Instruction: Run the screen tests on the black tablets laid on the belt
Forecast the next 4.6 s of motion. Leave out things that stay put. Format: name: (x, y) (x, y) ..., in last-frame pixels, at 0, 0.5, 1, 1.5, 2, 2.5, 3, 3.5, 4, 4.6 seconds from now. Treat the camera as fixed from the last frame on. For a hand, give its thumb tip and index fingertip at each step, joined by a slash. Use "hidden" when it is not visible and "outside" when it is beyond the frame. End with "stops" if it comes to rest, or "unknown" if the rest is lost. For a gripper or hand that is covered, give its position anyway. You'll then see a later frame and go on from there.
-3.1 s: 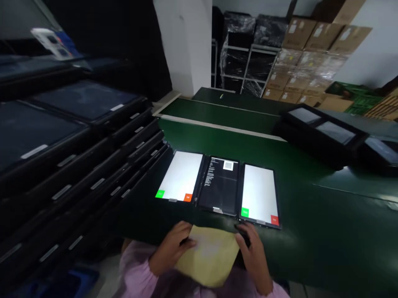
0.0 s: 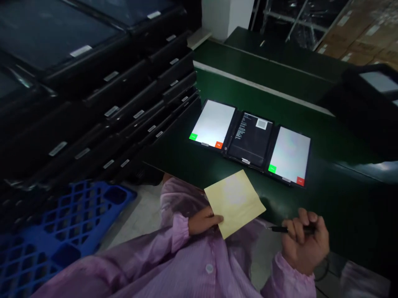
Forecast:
yellow sticker sheet: (234, 203) (251, 197) (250, 190) (252, 192) (250, 184) (250, 182) stops
black pen: (291, 229) (285, 230) (269, 211) (280, 217) (262, 210) (259, 206) stops
left hand: (227, 218)/(224, 225) (229, 191)/(222, 199) (231, 184)/(237, 165) (234, 187)/(239, 179) (229, 179)/(233, 176) (237, 192)/(242, 190) stops
right hand: (320, 215)/(309, 220) (287, 221)/(274, 222) (263, 200)/(257, 195) (270, 199)/(271, 196) (250, 194)/(252, 190) (246, 189)/(246, 191) stops

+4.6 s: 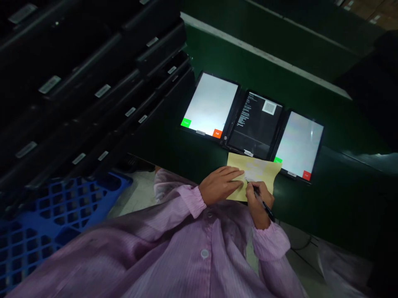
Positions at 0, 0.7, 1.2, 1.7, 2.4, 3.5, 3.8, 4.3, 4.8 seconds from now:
yellow sticker sheet: (252, 175) (252, 175) (252, 175) (252, 175) (253, 176) (251, 176) (250, 187) (253, 197) (259, 201)
black pen: (262, 203) (261, 201) (262, 201) (262, 201) (263, 201) (267, 206) (272, 211) (279, 227) (286, 237)
left hand: (237, 186)/(242, 184) (237, 186)/(242, 184) (237, 186)/(242, 184) (237, 186)/(242, 183) (238, 186)/(242, 184) (237, 185)/(242, 184) (237, 192)/(242, 190) (239, 193)/(247, 179) (249, 210)/(249, 183)
right hand: (250, 183)/(249, 186) (249, 181)/(249, 183) (250, 182)/(249, 183) (249, 183)/(249, 185) (250, 182)/(250, 184) (259, 185)/(260, 183) (277, 196)/(278, 188) (267, 200)/(270, 196) (263, 209)/(265, 191)

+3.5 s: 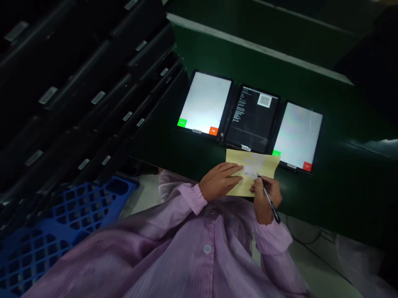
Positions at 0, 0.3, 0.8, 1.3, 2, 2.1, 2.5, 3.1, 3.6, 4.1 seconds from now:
yellow sticker sheet: (251, 171) (248, 180) (249, 183) (258, 186) (256, 189) (255, 188) (249, 183) (245, 171) (242, 172) (243, 174)
black pen: (269, 199) (274, 204) (281, 220) (289, 229) (282, 241) (281, 243) (271, 231) (267, 197) (268, 197) (270, 191)
small white sticker label: (251, 174) hidden hidden hidden (251, 196) (251, 196) (239, 189) (242, 172) hidden hidden
left hand: (238, 181)/(243, 179) (237, 187)/(243, 185) (240, 188)/(246, 174) (250, 204)/(248, 177) (246, 197)/(249, 194) (245, 196)/(248, 194) (236, 187)/(237, 189) (241, 172)/(240, 174) (254, 128)/(251, 132) (243, 147)/(254, 142)
right hand: (259, 179)/(261, 177) (278, 189)/(279, 182) (268, 194)/(271, 189) (263, 202)/(266, 185) unknown

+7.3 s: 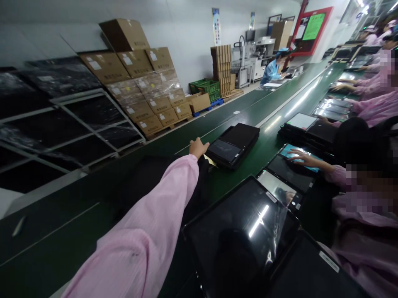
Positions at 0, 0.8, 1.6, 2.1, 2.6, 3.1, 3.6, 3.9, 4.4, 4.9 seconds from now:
right hand: (307, 143)/(295, 148) outside outside outside outside outside outside outside outside outside

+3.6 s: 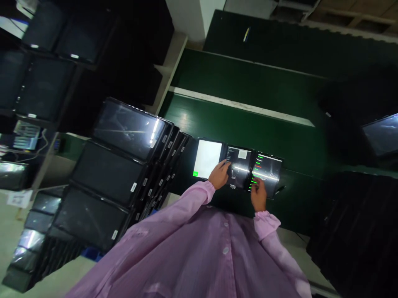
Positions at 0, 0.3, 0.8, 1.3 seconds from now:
left hand: (225, 174)/(232, 163) (228, 179)/(235, 169) (238, 180)/(246, 172) (225, 187)/(230, 179)
right hand: (253, 184)/(253, 177) (249, 182)/(249, 174) (268, 191)/(270, 183) (269, 181)/(271, 173)

